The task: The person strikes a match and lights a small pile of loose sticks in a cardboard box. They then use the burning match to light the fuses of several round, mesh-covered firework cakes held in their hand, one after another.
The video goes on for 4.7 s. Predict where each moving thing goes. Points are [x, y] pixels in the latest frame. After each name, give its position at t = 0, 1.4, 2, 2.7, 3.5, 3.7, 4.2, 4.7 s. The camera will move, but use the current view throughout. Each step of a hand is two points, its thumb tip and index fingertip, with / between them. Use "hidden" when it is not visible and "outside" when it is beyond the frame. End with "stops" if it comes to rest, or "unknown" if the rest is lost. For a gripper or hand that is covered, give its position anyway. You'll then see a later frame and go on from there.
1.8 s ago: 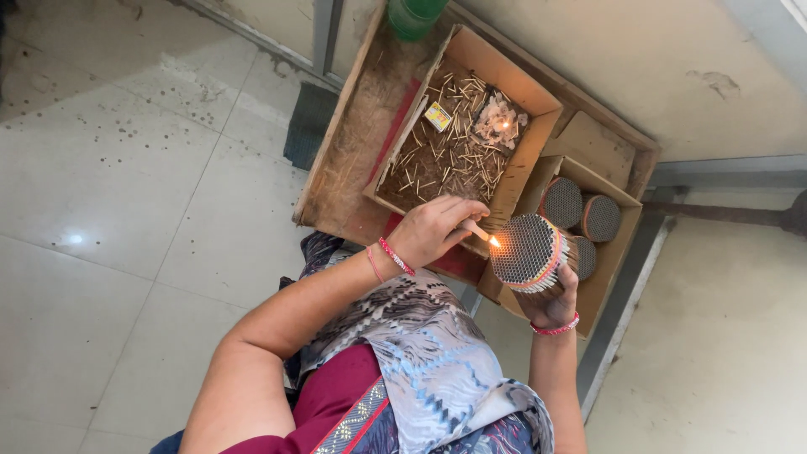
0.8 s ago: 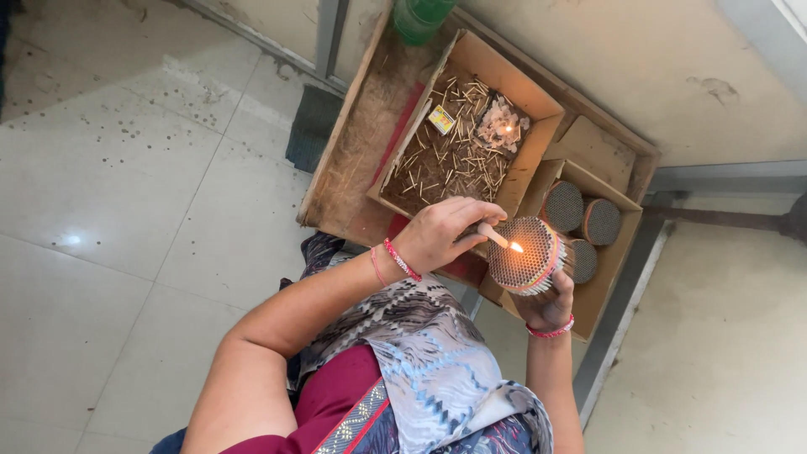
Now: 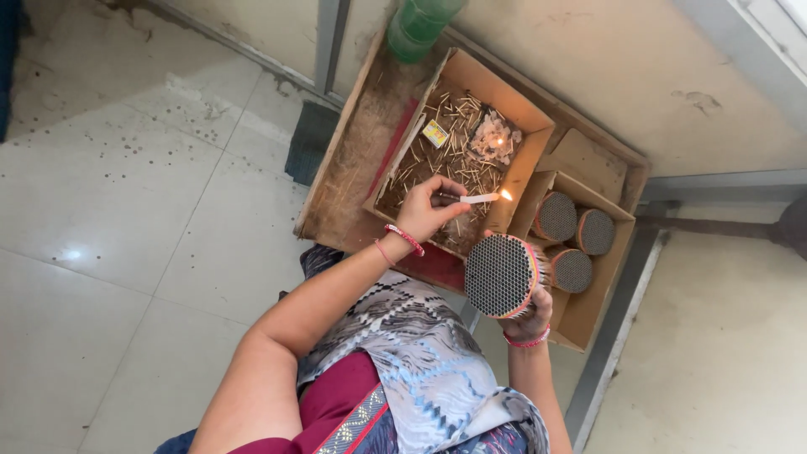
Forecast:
thin white candle: [478, 198] [452, 124] [468, 119] stops
round banded bundle of tubes: [504, 276] [547, 310] [513, 239] [499, 232] [520, 243] [516, 223] [506, 263] [493, 207]
left hand: [466, 207]/[462, 194] [454, 127]/[454, 118] [564, 242]/[575, 191] [537, 196]/[543, 138] [445, 126]/[430, 77] [471, 194]/[461, 131] [579, 231]/[599, 137] [596, 248]/[627, 156]
right hand: [539, 290]/[508, 252] [577, 330]/[555, 297] [545, 252]/[517, 219] [536, 217]/[507, 191] [571, 229]/[514, 183] [587, 224]/[528, 174] [586, 243]/[576, 175] [603, 248]/[590, 179]

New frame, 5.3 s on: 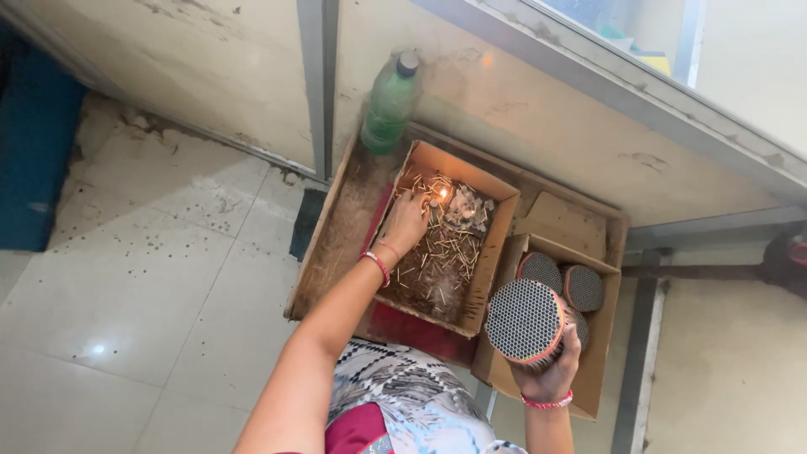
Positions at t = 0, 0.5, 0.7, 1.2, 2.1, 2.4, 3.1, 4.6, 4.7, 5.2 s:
thin white candle: [432, 199] [442, 210] [447, 231] [487, 304] [476, 297] [472, 292] [460, 293] [457, 298] [455, 297] [467, 312]
round banded bundle of tubes: [526, 323] [532, 354] [516, 342] [492, 331] [496, 333] [497, 336] [500, 333] [500, 330] [500, 330] [504, 324]
left hand: [428, 213]/[425, 198] [445, 216]/[443, 208] [456, 245]/[456, 235] [472, 306]/[477, 293] [465, 301]/[471, 286] [462, 295]/[466, 282] [453, 295]/[456, 283] [450, 300]/[453, 290] [449, 299]/[452, 288] [459, 316]/[464, 303]
right hand: [576, 327]/[537, 291] [563, 372]/[536, 331] [541, 368]/[519, 326] [510, 346]/[488, 327] [515, 349]/[493, 332] [515, 353]/[495, 335] [522, 350]/[503, 325] [519, 348]/[502, 323] [519, 349]/[502, 323] [522, 339]/[503, 318]

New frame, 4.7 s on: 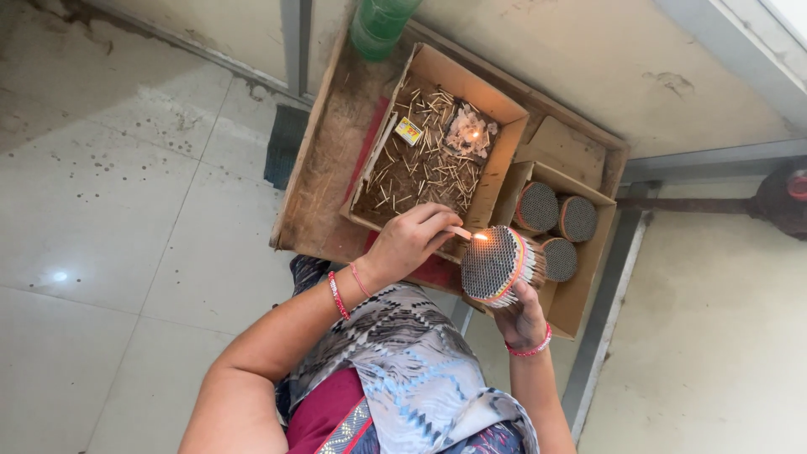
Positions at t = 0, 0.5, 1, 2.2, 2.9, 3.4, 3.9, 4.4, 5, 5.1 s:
thin white candle: [459, 232] [475, 248] [474, 250] [463, 245] [478, 260] [472, 253] [464, 242] [469, 256] stops
round banded bundle of tubes: [499, 265] [503, 259] [504, 259] [506, 259] [505, 256] [504, 257] [508, 257] [514, 256] stops
left hand: [452, 234]/[456, 222] [466, 253]/[472, 239] [466, 256]/[472, 241] [453, 250]/[460, 236] [467, 265]/[477, 252] [460, 258]/[472, 244] [453, 247]/[460, 235] [461, 260]/[470, 247] [458, 271]/[468, 259] [456, 265]/[465, 253]
right hand: [519, 283]/[501, 257] [523, 273]/[502, 252] [522, 272]/[504, 251] [530, 274]/[509, 248] [521, 268]/[503, 249] [523, 270]/[502, 249] [533, 270]/[511, 242] [537, 270]/[517, 239] stops

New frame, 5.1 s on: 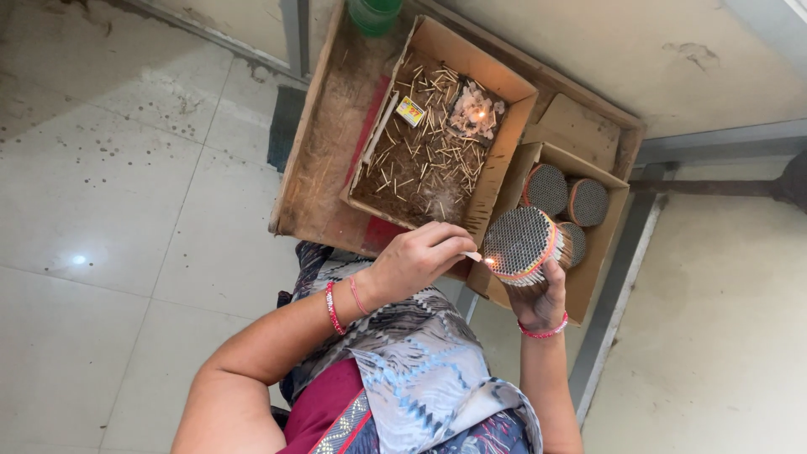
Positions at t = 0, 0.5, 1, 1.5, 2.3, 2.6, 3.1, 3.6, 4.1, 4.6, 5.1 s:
thin white candle: [472, 255] [465, 228] [478, 252] [478, 254] [493, 244] [479, 214] [436, 214] [429, 223] [416, 193] [490, 185] [451, 185]
round banded bundle of tubes: [523, 246] [518, 252] [518, 249] [520, 250] [510, 257] [508, 261] [551, 267] [526, 250] stops
round banded bundle of tubes: [543, 188] [543, 188] [543, 188] [543, 188] [543, 188] [543, 188] [543, 188] [543, 188] [553, 184] [475, 257] [469, 236]
left hand: [461, 259]/[470, 247] [455, 234]/[463, 219] [468, 257]/[478, 244] [468, 259]/[477, 246] [483, 246]/[490, 234] [472, 218]/[476, 206] [427, 217]/[427, 204] [419, 226]/[418, 211] [408, 202]/[404, 188] [474, 198]/[477, 184] [436, 193]/[437, 179]
right hand: [551, 262]/[528, 233] [550, 268]/[523, 233] [543, 263]/[521, 232] [544, 264]/[522, 234] [531, 270]/[508, 244] [533, 278]/[509, 248] [560, 280]/[547, 253] [516, 244]/[527, 241] [520, 199]/[574, 174] [489, 280]/[489, 208] [506, 256]/[470, 215]

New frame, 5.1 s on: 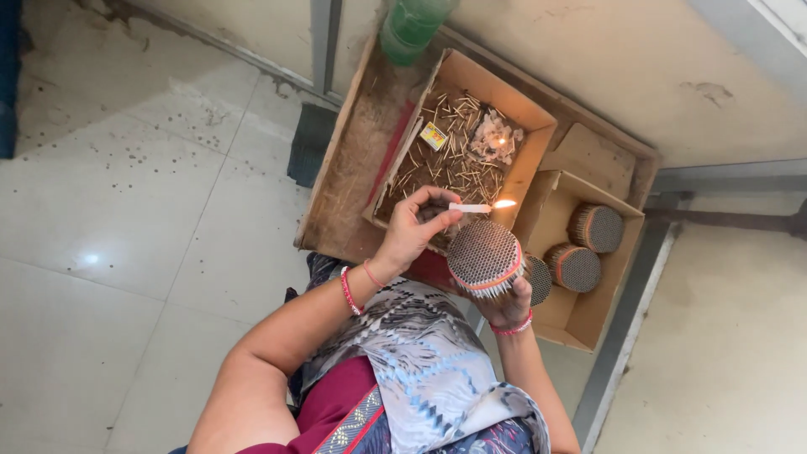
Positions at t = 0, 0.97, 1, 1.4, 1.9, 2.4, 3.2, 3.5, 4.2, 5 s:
thin white candle: [469, 208] [472, 231] [473, 232] [465, 231] [462, 225] [468, 225] [467, 237] [462, 230] stops
left hand: [454, 215]/[455, 202] [464, 235]/[466, 219] [465, 237]/[468, 222] [459, 237]/[463, 223] [457, 231]/[459, 216] [463, 232]/[466, 217] [460, 241]/[464, 227] stops
right hand: [519, 280]/[485, 237] [523, 278]/[489, 252] [523, 277]/[489, 252] [524, 273]/[489, 248] [522, 276]/[488, 250] [518, 274]/[483, 250] [526, 271]/[492, 250] stops

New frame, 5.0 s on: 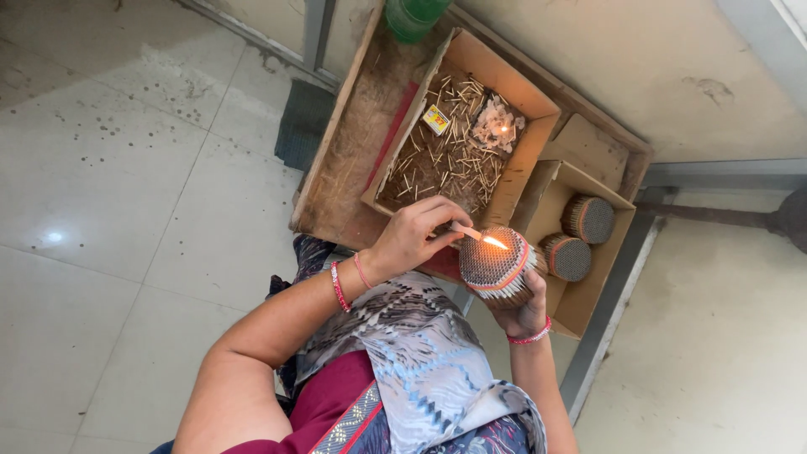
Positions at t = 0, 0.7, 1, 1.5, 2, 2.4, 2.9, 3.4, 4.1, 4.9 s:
thin white candle: [467, 231] [462, 224] [469, 232] [466, 231] [470, 221] [474, 217] [467, 222] [464, 227] [483, 244] [487, 242]
round banded bundle of tubes: [498, 265] [500, 263] [500, 262] [503, 260] [499, 262] [498, 262] [504, 261] [508, 257] [511, 251] [523, 242]
left hand: [461, 235]/[466, 223] [456, 229]/[460, 217] [464, 237]/[468, 224] [460, 236]/[465, 224] [464, 226]/[469, 213] [468, 225]/[472, 210] [460, 228]/[466, 214] [460, 232]/[465, 220] [479, 249]/[483, 237] [481, 248]/[486, 236]
right hand: [533, 272]/[496, 245] [538, 270]/[500, 242] [535, 266]/[498, 240] [540, 264]/[506, 239] [537, 269]/[499, 240] [535, 269]/[497, 240] [541, 266]/[504, 237] [546, 264]/[510, 234] [539, 257]/[514, 232] [551, 246]/[524, 225]

